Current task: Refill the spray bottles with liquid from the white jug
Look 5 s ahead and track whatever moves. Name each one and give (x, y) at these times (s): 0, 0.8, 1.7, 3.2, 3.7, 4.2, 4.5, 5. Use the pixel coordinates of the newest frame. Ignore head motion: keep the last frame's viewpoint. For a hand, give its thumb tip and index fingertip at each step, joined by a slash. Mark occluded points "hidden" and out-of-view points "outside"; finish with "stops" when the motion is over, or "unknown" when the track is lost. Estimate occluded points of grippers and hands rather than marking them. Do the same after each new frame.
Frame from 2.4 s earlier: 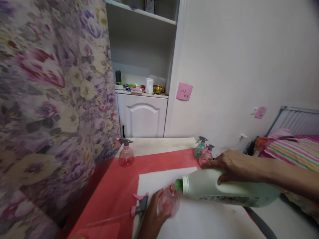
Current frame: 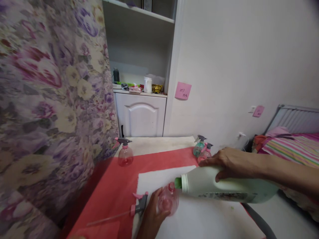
white jug with green spout: (228, 187) (228, 186) (228, 187) (228, 186) (229, 188) (234, 202) (214, 180) (182, 160)
right hand: (218, 181)/(200, 165) (217, 181)/(199, 165) (217, 180)/(200, 165) (217, 181)/(200, 165) (218, 181)/(201, 166) (223, 190)/(207, 172) (218, 162)/(211, 146) (187, 163)/(193, 149)

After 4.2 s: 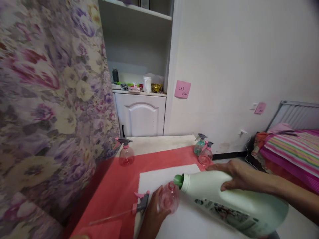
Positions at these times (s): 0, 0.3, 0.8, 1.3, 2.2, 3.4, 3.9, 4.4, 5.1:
white jug with green spout: (234, 200) (214, 178) (183, 159) stops
clear pink spray bottle body: (169, 199) (169, 198) (169, 199) (169, 199) (181, 209) hidden hidden hidden (181, 209)
grey and pink spray head with tube: (142, 202) (142, 202) (142, 202) (142, 202) (142, 202) (143, 198) (150, 197) (175, 191) (178, 187)
left hand: (165, 210)/(162, 188) (164, 209)/(162, 188) (164, 210)/(161, 189) (165, 210)/(161, 189) (181, 223)/(175, 196) (143, 208)/(143, 201) (174, 204)/(154, 192) (191, 198)/(175, 186) (190, 193)/(183, 186)
right hand: (223, 188)/(207, 171) (218, 160)/(211, 145) (187, 162)/(194, 148) (191, 179)/(195, 165) (188, 223)/(187, 198) unknown

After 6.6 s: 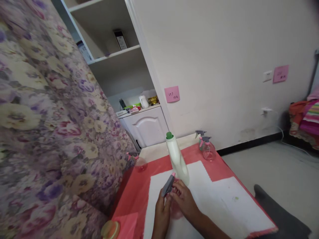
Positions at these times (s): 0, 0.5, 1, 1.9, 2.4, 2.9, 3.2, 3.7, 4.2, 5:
left hand: (172, 194)/(171, 186) (170, 194)/(169, 184) (171, 193)/(170, 185) (171, 192)/(171, 188) (170, 194)/(171, 186) (171, 196)/(170, 191) (161, 193)/(164, 189) (166, 184)/(168, 190) stops
right hand: (172, 194)/(169, 191) (172, 193)/(169, 190) (176, 195)/(173, 191) (182, 210)/(181, 194) (173, 196)/(169, 189) (171, 196)/(170, 192) (171, 195)/(167, 194) (169, 195)/(168, 195) (169, 195)/(170, 195) (172, 195)/(169, 192)

